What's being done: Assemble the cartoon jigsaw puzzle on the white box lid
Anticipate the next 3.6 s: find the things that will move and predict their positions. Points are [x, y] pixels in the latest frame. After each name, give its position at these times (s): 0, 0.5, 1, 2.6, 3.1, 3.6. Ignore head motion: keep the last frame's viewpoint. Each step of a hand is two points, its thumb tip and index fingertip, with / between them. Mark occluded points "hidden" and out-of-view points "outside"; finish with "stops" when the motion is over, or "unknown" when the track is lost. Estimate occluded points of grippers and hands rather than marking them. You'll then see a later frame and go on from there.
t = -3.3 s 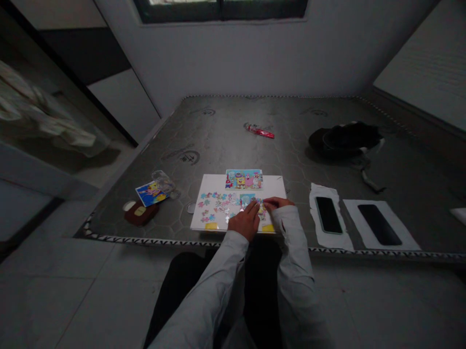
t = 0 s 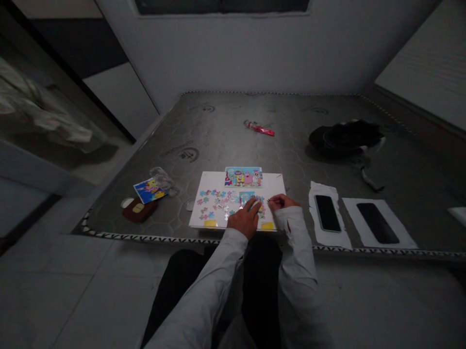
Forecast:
right hand: [269, 201]/[269, 200] [267, 201]/[270, 205] [266, 200]/[268, 206] [265, 202]/[271, 207] [278, 196]/[281, 203] [277, 199]/[280, 205]

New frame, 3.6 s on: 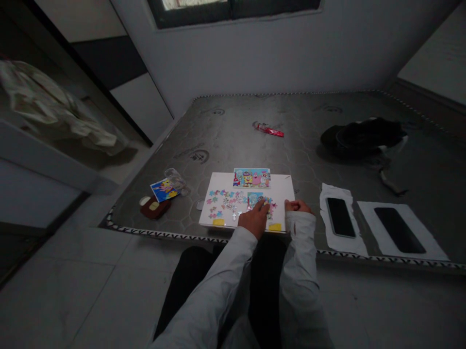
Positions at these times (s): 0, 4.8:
left hand: [265, 215]/[269, 205] [210, 209]/[216, 200]

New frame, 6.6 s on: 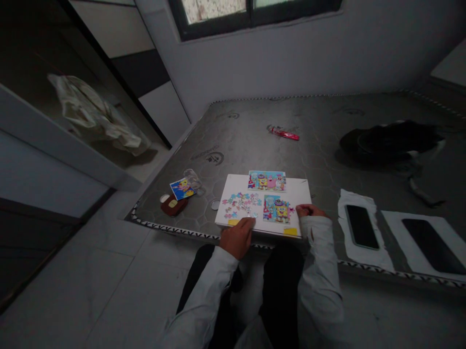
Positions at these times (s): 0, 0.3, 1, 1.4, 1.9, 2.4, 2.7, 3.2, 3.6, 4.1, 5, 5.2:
left hand: [248, 231]/[255, 220] [246, 231]/[252, 220] [255, 217]/[256, 208] [261, 217]/[263, 205] [247, 224]/[250, 212] [254, 236]/[260, 221] [253, 233]/[257, 217] [241, 230]/[247, 218] stops
right hand: [296, 206]/[299, 209] [297, 207]/[298, 209] [297, 206]/[298, 208] [297, 206]/[299, 209] [297, 207]/[299, 208] [297, 207]/[300, 208] [295, 207]/[299, 209] [299, 204]/[302, 205] [305, 201]/[307, 201] [296, 211]/[300, 206] [291, 209]/[294, 204] [291, 209]/[294, 205]

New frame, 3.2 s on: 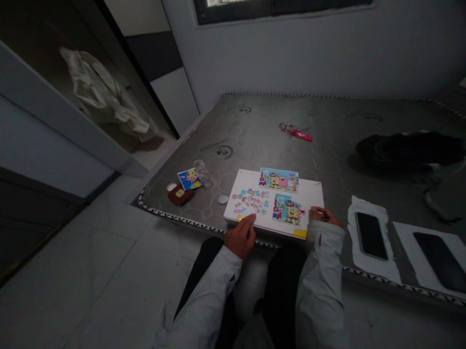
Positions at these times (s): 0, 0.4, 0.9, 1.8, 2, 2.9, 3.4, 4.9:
right hand: [312, 207]/[313, 207] [318, 204]/[319, 204] [307, 213]/[310, 208] [302, 211]/[305, 206] [302, 210]/[304, 206] [300, 211]/[302, 211] [300, 212]/[301, 213] unknown

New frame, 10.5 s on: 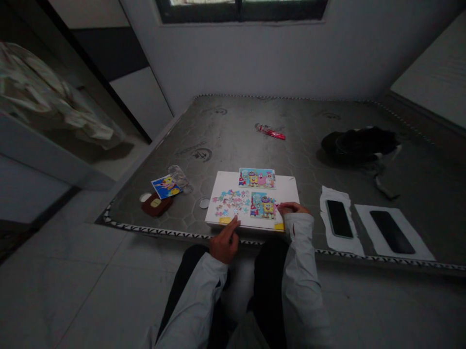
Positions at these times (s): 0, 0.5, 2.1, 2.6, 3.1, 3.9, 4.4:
right hand: [278, 206]/[279, 206] [277, 206]/[280, 207] [278, 205]/[279, 207] [277, 206]/[278, 207] [278, 204]/[278, 203] [296, 205]/[295, 200] unknown

